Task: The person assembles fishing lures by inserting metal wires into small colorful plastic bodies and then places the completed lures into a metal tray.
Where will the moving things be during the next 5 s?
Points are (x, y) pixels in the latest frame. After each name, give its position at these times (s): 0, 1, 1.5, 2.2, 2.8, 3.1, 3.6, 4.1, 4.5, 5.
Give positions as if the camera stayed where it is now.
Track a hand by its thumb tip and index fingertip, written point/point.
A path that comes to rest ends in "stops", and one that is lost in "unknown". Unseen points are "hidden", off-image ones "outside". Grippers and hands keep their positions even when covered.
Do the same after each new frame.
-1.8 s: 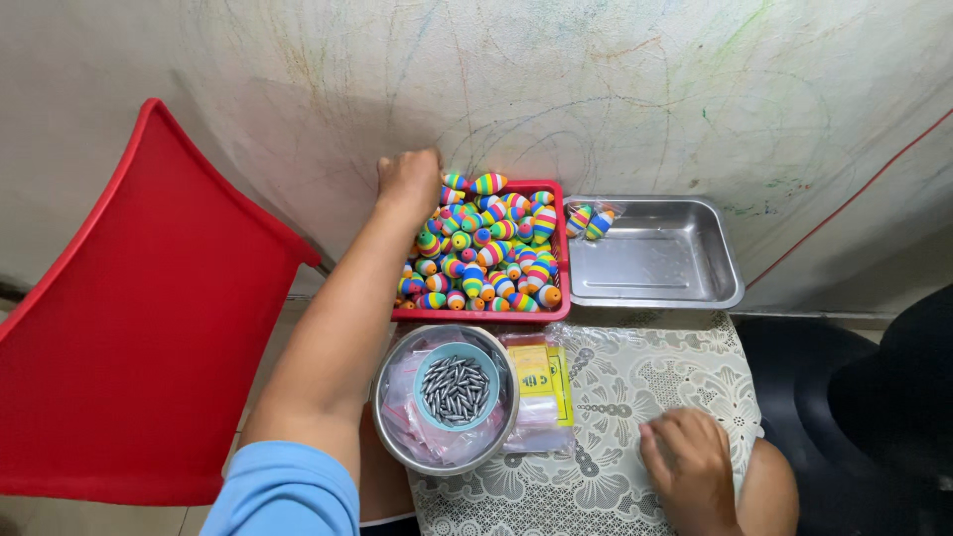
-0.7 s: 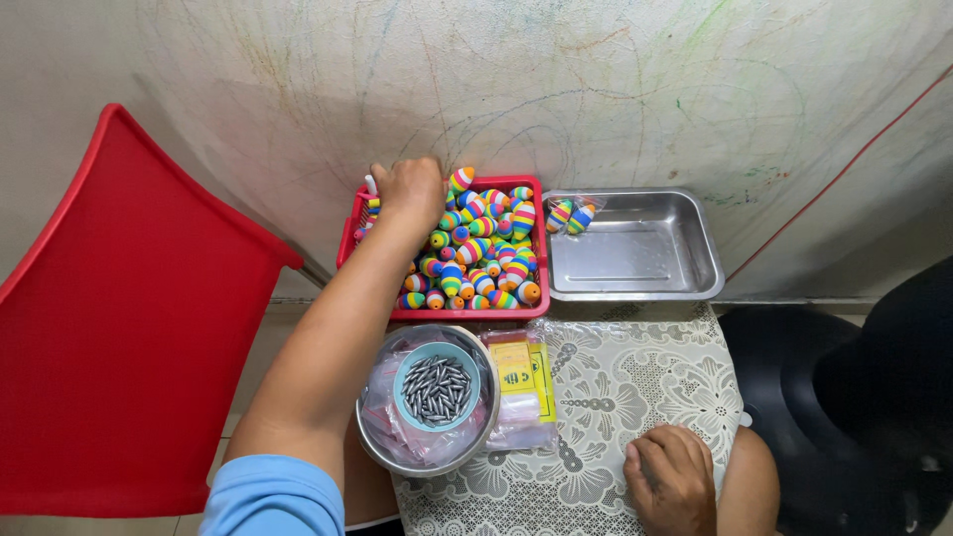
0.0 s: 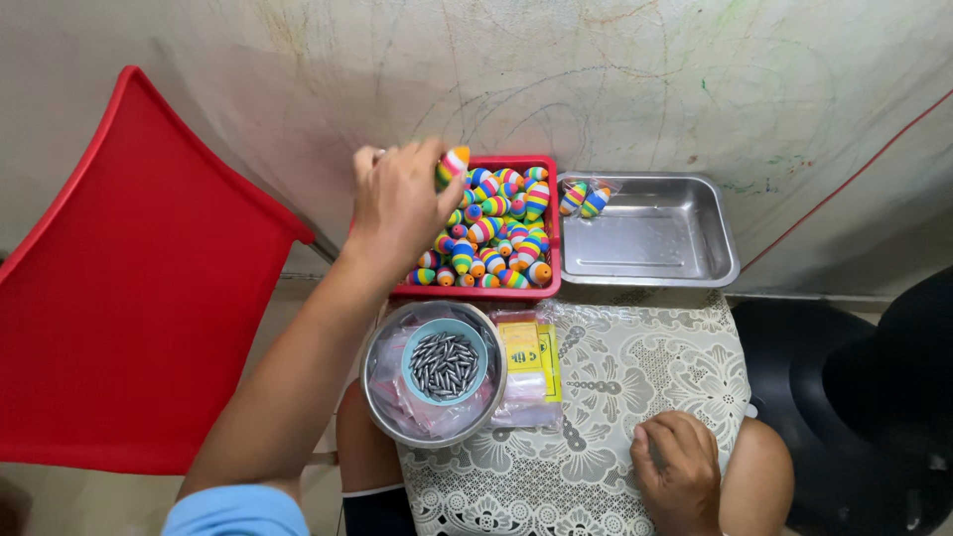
rainbow-striped lure body: (453, 164) (451, 396) (442, 411) stops
small clear zip bag: hidden hidden hidden (472, 373) (496, 421) (498, 426) (510, 432) (511, 419) (511, 421) (504, 427)
left hand: (461, 171)/(442, 167) (458, 340)/(469, 324) (476, 332)/(477, 332) (475, 373)/(471, 360) (490, 427)/(488, 398) (495, 435)/(493, 405) (496, 453)/(497, 422) (485, 415)/(496, 409) (483, 417)/(491, 413) (464, 396)/(472, 403)
right hand: (640, 430)/(641, 431) (636, 431)/(638, 433) (637, 430)/(638, 428) (617, 428)/(617, 419) (524, 393)/(517, 396) (505, 411)/(498, 409) (526, 399)/(517, 408) (533, 423)/(523, 433) (535, 430)/(529, 444) (528, 441)/(520, 455)

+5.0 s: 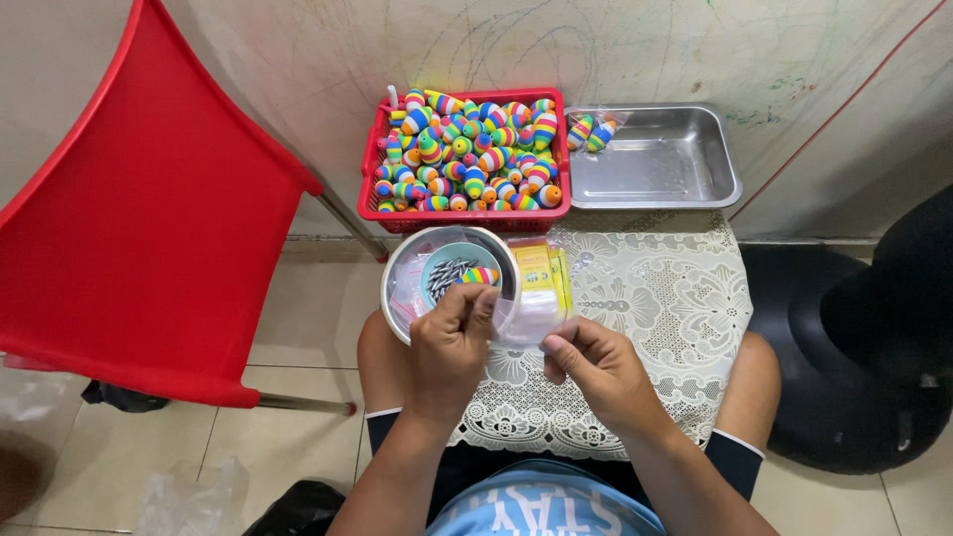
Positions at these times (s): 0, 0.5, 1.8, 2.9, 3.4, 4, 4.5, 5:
small clear zip bag: (526, 323) (532, 327) (535, 329) (532, 343) (535, 340) (531, 343) (534, 338) (545, 347)
left hand: (488, 292)/(496, 301) (514, 309)/(517, 316) (549, 392)/(533, 300) (556, 380)/(534, 307) (512, 346)/(510, 350) (499, 338)/(499, 331) (505, 337)/(509, 342) (508, 344)/(514, 342)
right hand: (548, 338)/(541, 352) (550, 337)/(543, 349) (541, 337)/(565, 351) (544, 369)/(550, 351) (560, 362)/(580, 338) (547, 365)/(551, 352) (550, 364)/(552, 350) (569, 371)/(564, 359)

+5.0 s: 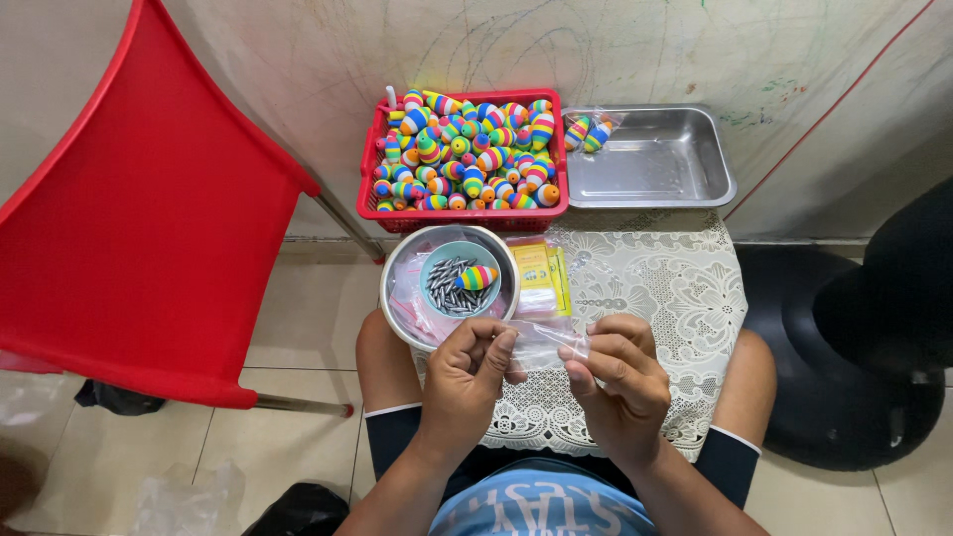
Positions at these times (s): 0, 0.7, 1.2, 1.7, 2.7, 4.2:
rainbow-striped lure body: (475, 277) (475, 277) (475, 277) (475, 277) hidden (543, 315)
small clear zip bag: (546, 342) (520, 325) (516, 327) (508, 342) (412, 319) (508, 333)
left hand: (510, 340)/(516, 338) (546, 355)/(518, 289) (540, 356)/(514, 294) (530, 348)/(522, 319) (448, 329)/(415, 286) (543, 347)/(519, 298)
right hand: (570, 366)/(566, 354) (539, 349)/(525, 337) (538, 351)/(527, 335) (541, 352)/(526, 335) (475, 289)/(467, 282) (557, 332)/(572, 300)

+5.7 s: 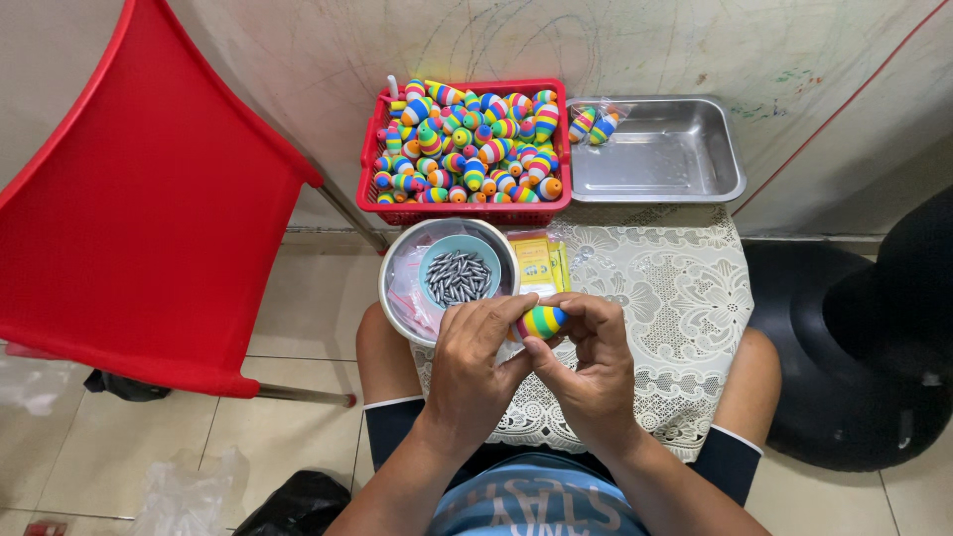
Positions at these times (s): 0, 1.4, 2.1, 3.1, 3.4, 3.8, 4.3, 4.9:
rainbow-striped lure body: (542, 322) (524, 320) (503, 319) (527, 337) (514, 338) (510, 339) (509, 337) (520, 327)
left hand: (550, 342)/(536, 299) (544, 345)/(519, 292) (534, 340)/(517, 308) (529, 317)/(533, 318) (538, 321)/(540, 321) (540, 323)/(539, 326) (534, 322)/(534, 327) (518, 305)/(520, 308)
right hand: (531, 345)/(564, 312) (565, 322)/(564, 321) (538, 349)/(538, 344) (551, 345)/(555, 334) (542, 330)/(544, 325) stops

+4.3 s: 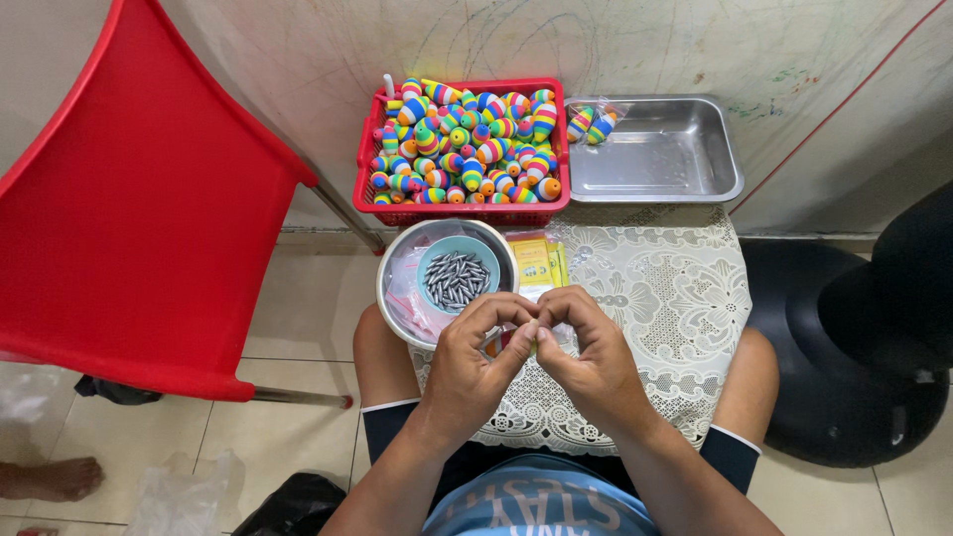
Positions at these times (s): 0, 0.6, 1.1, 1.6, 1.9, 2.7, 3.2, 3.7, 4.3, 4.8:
rainbow-striped lure body: (509, 339) (520, 329) (518, 335) (509, 338) (520, 343) (538, 322) (520, 325) (531, 335) (524, 329) hidden
small clear zip bag: (517, 335) (527, 324) (527, 329) (518, 332) (523, 339) (541, 321) (534, 322) (540, 332) (533, 327) hidden
left hand: (535, 324)/(535, 329) (518, 307)/(519, 310) (549, 332)/(538, 310) (547, 328)/(545, 321) (549, 360)/(541, 318) (551, 364)/(544, 298) (548, 318)/(544, 319) (556, 324)/(551, 328) (548, 325)/(547, 323) (548, 330)/(547, 326)
right hand: (538, 332)/(540, 334) (545, 332)/(543, 327) (545, 330)/(545, 332) (541, 331)/(534, 331) (552, 329)/(545, 326) (562, 314)/(561, 315) (550, 323)/(545, 323) (557, 329)/(557, 332) (546, 329)/(546, 328) (546, 334)/(554, 327)

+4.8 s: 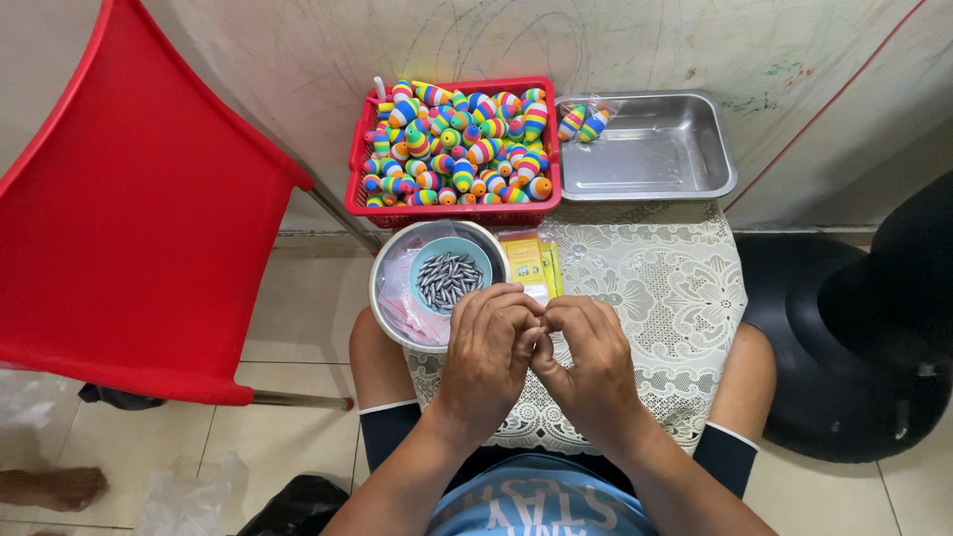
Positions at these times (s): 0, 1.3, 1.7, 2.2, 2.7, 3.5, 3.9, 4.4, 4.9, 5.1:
rainbow-striped lure body: hidden (495, 324) (491, 323) (504, 318) (520, 313) (530, 337) (645, 142) (615, 134) (610, 128) (612, 124)
small clear zip bag: hidden (521, 324) (519, 323) (519, 316) (523, 312) (532, 331) (647, 139) (617, 131) (612, 125) (613, 122)
left hand: (535, 330)/(535, 326) (519, 316)/(515, 314) (509, 315)/(508, 310) (497, 297)/(504, 301) (530, 329)/(506, 291) (509, 311)/(551, 348) (576, 399)/(597, 408) (587, 410)/(596, 414) (587, 403)/(596, 408) (588, 402)/(593, 406)
right hand: (535, 334)/(543, 326) (536, 338)/(536, 335) (534, 340)/(538, 335) (552, 326)/(541, 317) (541, 316)/(533, 304) (557, 318)/(545, 312) (673, 124)/(662, 127) (633, 115)/(628, 119) (625, 115)/(639, 102) (624, 120)/(635, 123)

